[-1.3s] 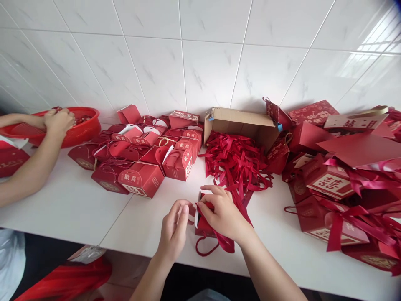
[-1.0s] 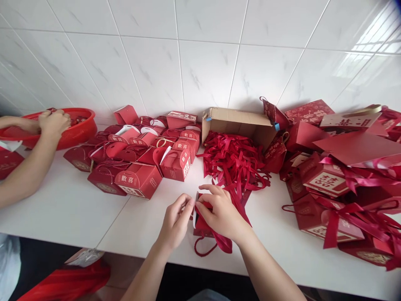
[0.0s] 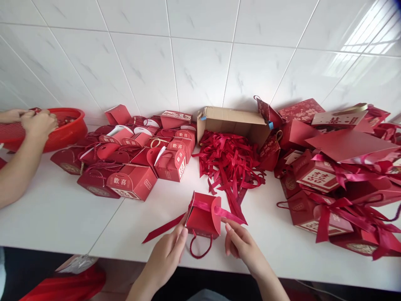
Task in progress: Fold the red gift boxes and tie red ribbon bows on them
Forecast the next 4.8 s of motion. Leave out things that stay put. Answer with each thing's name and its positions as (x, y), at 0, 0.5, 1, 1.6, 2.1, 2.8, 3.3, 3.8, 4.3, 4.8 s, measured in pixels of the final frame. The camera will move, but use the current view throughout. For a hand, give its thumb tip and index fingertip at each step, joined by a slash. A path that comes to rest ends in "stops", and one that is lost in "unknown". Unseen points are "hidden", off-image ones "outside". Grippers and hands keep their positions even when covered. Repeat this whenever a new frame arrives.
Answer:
red gift box with cord handle: (204, 216) (202, 215) (213, 215) (212, 215) (212, 214) (215, 221) (216, 224) (214, 223) (213, 221) (212, 215)
red satin ribbon: (204, 207) (204, 206) (203, 203) (207, 205) (211, 205) (207, 175) (230, 175) (221, 192) (220, 187) (212, 209)
left hand: (189, 231)/(189, 247) (181, 219)/(189, 219) (184, 216)/(189, 205) (156, 203)/(155, 206) (157, 200)/(154, 205) (208, 177)/(210, 175) (227, 184)/(229, 192) (220, 187)/(209, 201) (216, 189)/(218, 197) (149, 221)/(151, 212)
right hand: (225, 224)/(217, 220) (230, 215)/(230, 211) (238, 207)/(233, 203) (255, 203)/(256, 206) (262, 204)/(264, 207) (238, 178)/(240, 178) (234, 182)/(223, 183) (232, 192)/(217, 196) (235, 184)/(220, 178) (264, 212)/(260, 220)

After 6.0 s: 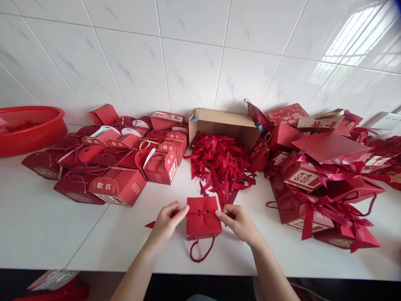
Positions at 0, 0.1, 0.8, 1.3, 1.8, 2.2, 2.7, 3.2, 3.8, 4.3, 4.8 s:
red gift box with cord handle: (203, 217) (203, 218) (206, 218) (203, 220) (198, 227) (199, 225) (199, 224) (199, 223) (198, 223) (197, 228) (196, 230)
red satin ribbon: (203, 213) (203, 214) (209, 211) (203, 212) (210, 220) (204, 203) (201, 208) (202, 219) (201, 214) (200, 220) (196, 222)
left hand: (190, 206)/(175, 221) (187, 205)/(172, 219) (200, 207)/(199, 200) (190, 212)/(183, 225) (210, 197)/(215, 198) (194, 206)/(195, 210) (196, 209)/(197, 210) (199, 205)/(199, 203) (194, 209)/(197, 215) (191, 214)/(194, 219) (189, 214)/(191, 219)
right hand: (216, 211)/(229, 223) (219, 210)/(230, 222) (211, 216)/(207, 200) (208, 208)/(203, 212) unknown

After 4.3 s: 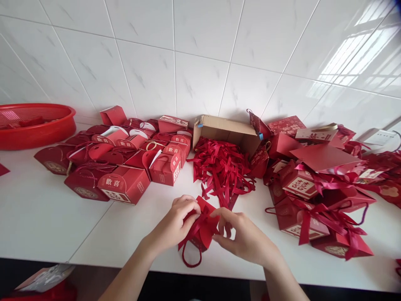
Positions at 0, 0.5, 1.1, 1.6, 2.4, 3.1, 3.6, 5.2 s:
red gift box with cord handle: (200, 226) (201, 227) (200, 225) (200, 225) (204, 225) (206, 227) (205, 227) (331, 203)
red satin ribbon: (203, 218) (201, 220) (197, 226) (197, 226) (208, 219) (210, 216) (207, 218) (337, 199)
left hand: (195, 212)/(198, 217) (193, 212)/(195, 217) (194, 216)/(194, 217) (198, 206)/(194, 215) (202, 215)/(189, 216) (205, 214)/(192, 219) (203, 216)/(192, 220) (165, 226)/(152, 209)
right hand: (214, 227)/(210, 216) (211, 215)/(198, 219) (211, 224)/(190, 227) (210, 224)/(192, 230) (218, 209)/(224, 215) (215, 208)/(214, 214) (216, 205)/(216, 215) (300, 201)/(360, 209)

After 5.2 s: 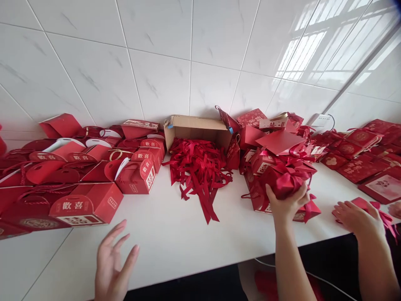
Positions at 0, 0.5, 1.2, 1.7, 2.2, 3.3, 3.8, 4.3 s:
red gift box with gold characters on flaps: (86, 204) (86, 204) (90, 210) (175, 228) (176, 227) (182, 225) (176, 226) (171, 234)
red satin ribbon: hidden hidden hidden (220, 208) hidden (200, 217) (202, 226) (213, 250)
right hand: (267, 186)/(309, 182) (271, 209)/(311, 211) (218, 223)/(216, 220) (226, 217)/(224, 219) unknown

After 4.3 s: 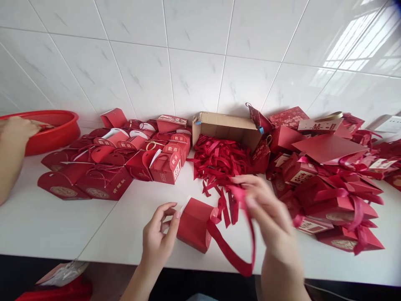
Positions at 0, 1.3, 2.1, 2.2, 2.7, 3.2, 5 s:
red satin ribbon: (238, 251) (212, 248) (181, 222) (181, 221) (186, 214) stops
left hand: (178, 213)/(176, 208) (184, 209)/(181, 221) (146, 232)/(146, 235) (170, 247)/(177, 244) (170, 214)/(168, 197) (166, 207)/(168, 221) (147, 197)/(155, 196)
right hand: (248, 200)/(241, 215) (191, 213)/(193, 226) (232, 239)/(223, 239) (224, 242)/(214, 235) (228, 222)/(224, 213) (238, 208)/(233, 209) (250, 196)/(241, 202)

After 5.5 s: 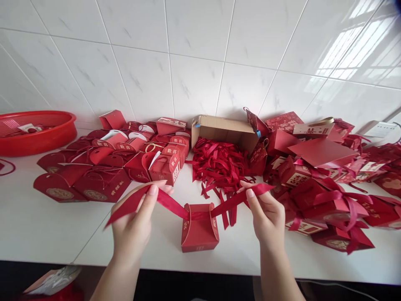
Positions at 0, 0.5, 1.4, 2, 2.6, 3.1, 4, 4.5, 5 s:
red satin ribbon: (191, 215) (206, 170) (204, 195) (207, 189) (200, 216) (199, 215) (206, 207) (206, 205) (201, 206)
left hand: (158, 185)/(165, 185) (203, 180)/(206, 197) (194, 181)/(199, 180) (186, 191)/(195, 181) (154, 223)/(156, 218) (192, 218)/(185, 215) (191, 214)/(189, 214) (199, 198)/(203, 202) (193, 206)/(196, 204)
right hand: (248, 191)/(240, 187) (211, 185)/(205, 191) (217, 193)/(206, 199) (232, 182)/(220, 184) (262, 214)/(266, 209) (208, 215)/(214, 216) (213, 207)/(205, 205) (209, 210)/(212, 215) (198, 213)/(204, 206)

